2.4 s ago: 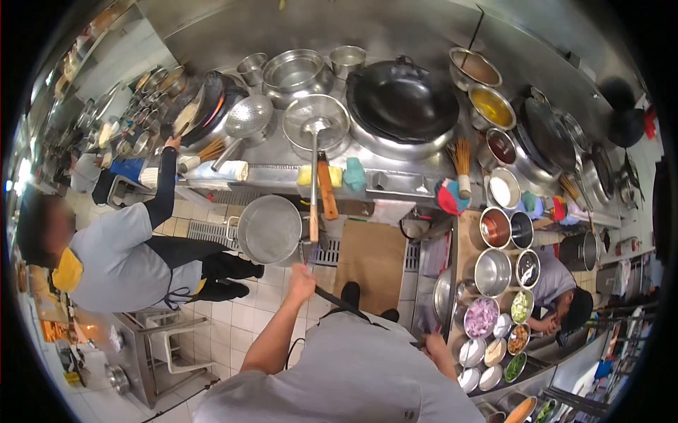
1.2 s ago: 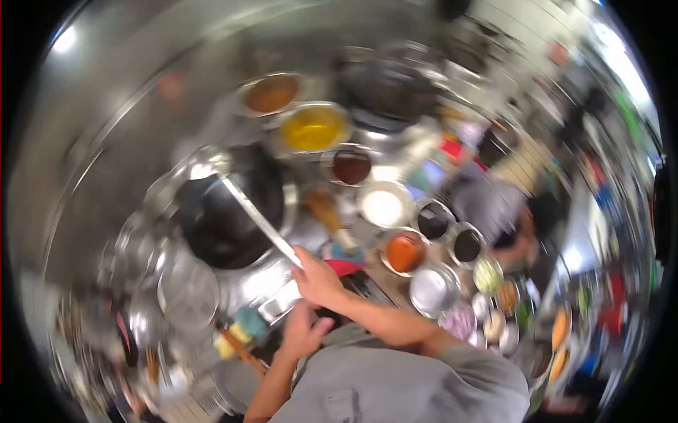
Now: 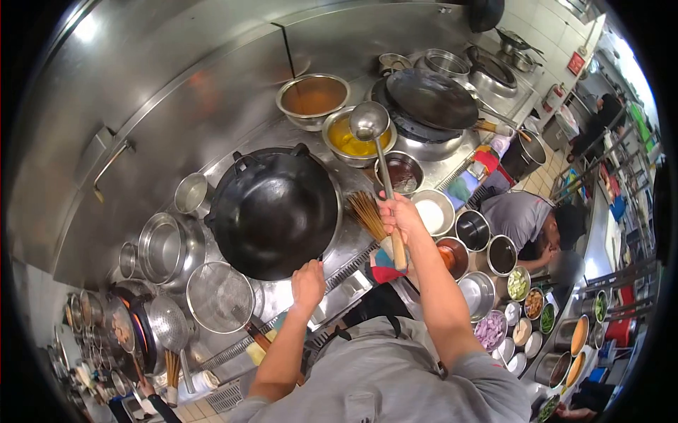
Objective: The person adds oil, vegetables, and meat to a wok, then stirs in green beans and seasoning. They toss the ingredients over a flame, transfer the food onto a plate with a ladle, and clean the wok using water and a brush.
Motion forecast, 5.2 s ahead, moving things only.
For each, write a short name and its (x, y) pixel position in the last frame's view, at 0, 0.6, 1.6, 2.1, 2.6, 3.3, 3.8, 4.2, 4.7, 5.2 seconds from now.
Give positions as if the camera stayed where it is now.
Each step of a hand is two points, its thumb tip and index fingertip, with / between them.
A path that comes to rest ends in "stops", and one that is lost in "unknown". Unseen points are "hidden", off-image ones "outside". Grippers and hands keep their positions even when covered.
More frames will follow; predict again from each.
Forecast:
long steel ladle with wooden handle: (383, 174) (324, 214) (369, 224) (368, 245) stops
small steel ingredient bowl: hidden hidden hidden (546, 398) (543, 409) (540, 411) (425, 266) (272, 203) (276, 197) (327, 204)
left hand: (321, 264)/(316, 271) (320, 262)/(317, 269) (319, 262)/(316, 267) (314, 261)/(308, 264) (311, 253)/(299, 251) (318, 261)/(310, 263) (323, 262)/(319, 266) (317, 267)/(314, 273) stops
right hand: (381, 203)/(383, 195) (332, 252)/(329, 235) (378, 274)/(387, 256) (426, 325)/(428, 320) (523, 418)/(517, 419) outside (447, 282)/(448, 281) (297, 218)/(295, 210) (300, 209)/(298, 203) (342, 226)/(346, 224)

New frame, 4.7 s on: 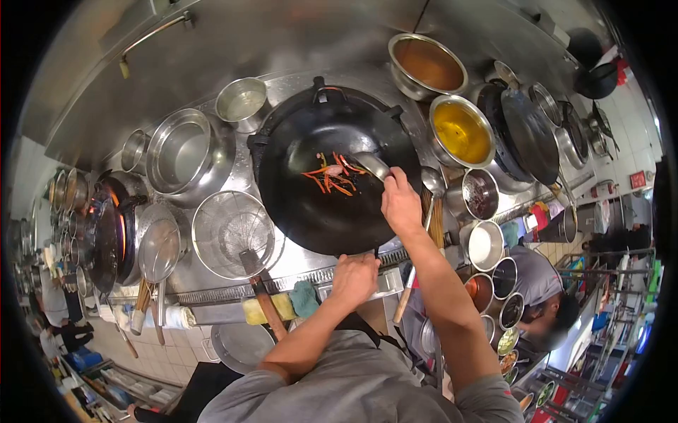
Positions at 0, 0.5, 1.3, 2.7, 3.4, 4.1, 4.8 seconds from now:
large black wok: (337, 174) (340, 171) (346, 165) (337, 162) (352, 176) (341, 176) (350, 175)
small steel ingredient bowl: (372, 166) (422, 202) outside stops
small metal spoon: hidden hidden hidden (502, 382) (513, 344) (402, 195) hidden
left hand: (379, 262)/(370, 266) (373, 263)/(365, 268) (379, 245)/(357, 243) (365, 237)/(349, 234) (390, 263)/(379, 263) (375, 269)/(370, 267) (376, 302)/(372, 289)
right hand: (387, 189)/(388, 181) (421, 229)/(424, 227) outside (502, 389)/(501, 384) (521, 362)/(518, 355) (412, 222)/(410, 210) (514, 375)/(513, 368)

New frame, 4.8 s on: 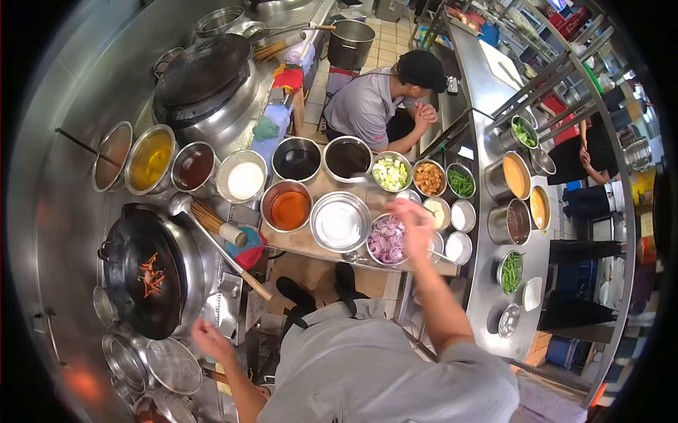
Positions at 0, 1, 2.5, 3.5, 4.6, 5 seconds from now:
long steel ladle with wooden handle: (217, 245) (208, 245) (306, 254) (294, 251) (165, 281) (160, 257)
left hand: (206, 322)/(200, 317) (257, 277)/(265, 283) (268, 260)/(265, 260) (271, 260)/(268, 260) (192, 379)/(196, 371) outside
right hand: (401, 206)/(394, 201) (444, 196)/(447, 192) (338, 306)/(340, 287) (340, 311)/(336, 291) (181, 313)/(177, 304) (174, 287)/(169, 281)

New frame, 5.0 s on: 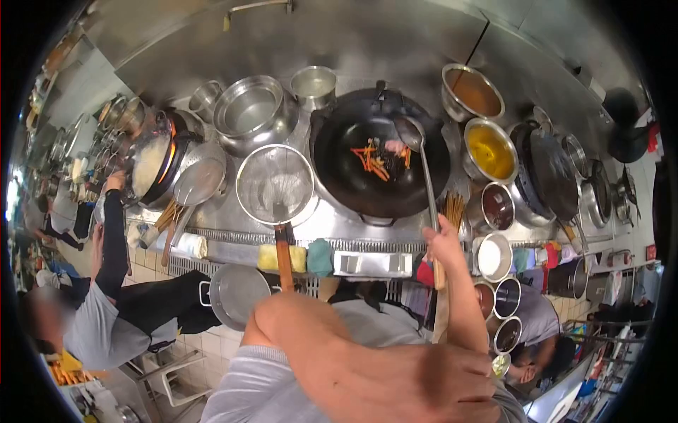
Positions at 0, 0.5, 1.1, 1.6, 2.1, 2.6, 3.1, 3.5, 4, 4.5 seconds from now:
long steel ladle with wooden handle: (429, 192) (412, 198) (402, 198) (424, 191) (396, 205) (403, 210) (429, 190) (398, 206) (406, 206) (427, 187)
left hand: outside (397, 253)/(391, 236) (392, 226)/(385, 229) (391, 226)/(383, 227) (390, 226)/(383, 228) (389, 227)/(384, 225) (383, 245)/(383, 222) stops
right hand: (423, 229)/(425, 219) (417, 232)/(414, 222) (404, 235)/(403, 224) (418, 227)/(420, 216) (404, 250)/(401, 232) (409, 255)/(408, 234) (423, 225)/(426, 204) (405, 248)/(404, 225) (406, 247)/(409, 223) (419, 226)/(425, 203)

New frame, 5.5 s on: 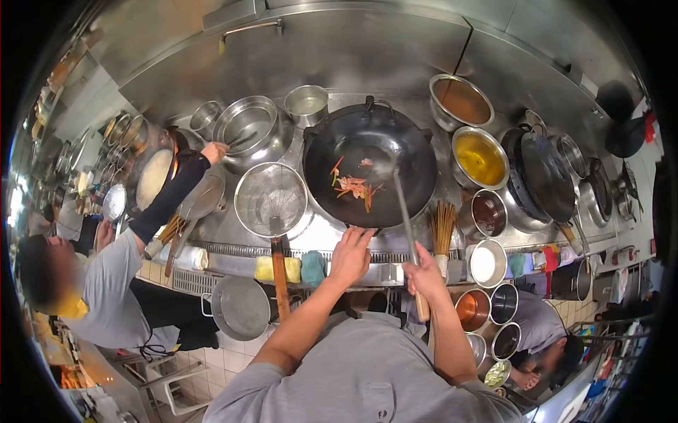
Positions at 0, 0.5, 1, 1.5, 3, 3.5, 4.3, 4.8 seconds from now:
long steel ladle with wooden handle: (406, 222) (382, 222) (390, 214) (394, 223) (374, 214) (396, 214) (392, 207) (413, 195)
right hand: (404, 266)/(411, 243) (389, 266)/(390, 241) (399, 255)/(399, 229) (408, 269)/(407, 245) (386, 263)/(387, 236) (398, 253)/(405, 230) (394, 250)/(399, 222) (411, 229)/(418, 209)

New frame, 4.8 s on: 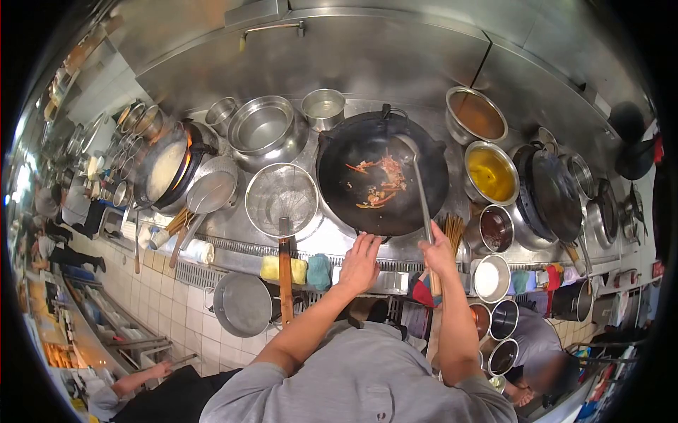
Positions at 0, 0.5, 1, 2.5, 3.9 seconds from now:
long steel ladle with wooden handle: (424, 206) (417, 229) (424, 216) (420, 205) (392, 219)
left hand: (376, 265)/(378, 237) (377, 266)/(379, 238) (375, 265)/(378, 238) (376, 266)/(378, 238) (395, 316)/(400, 303)
right hand: (420, 239)/(428, 221) (445, 271)/(448, 253) (435, 254)/(441, 240) (421, 229)/(425, 220) (404, 261)/(405, 252)

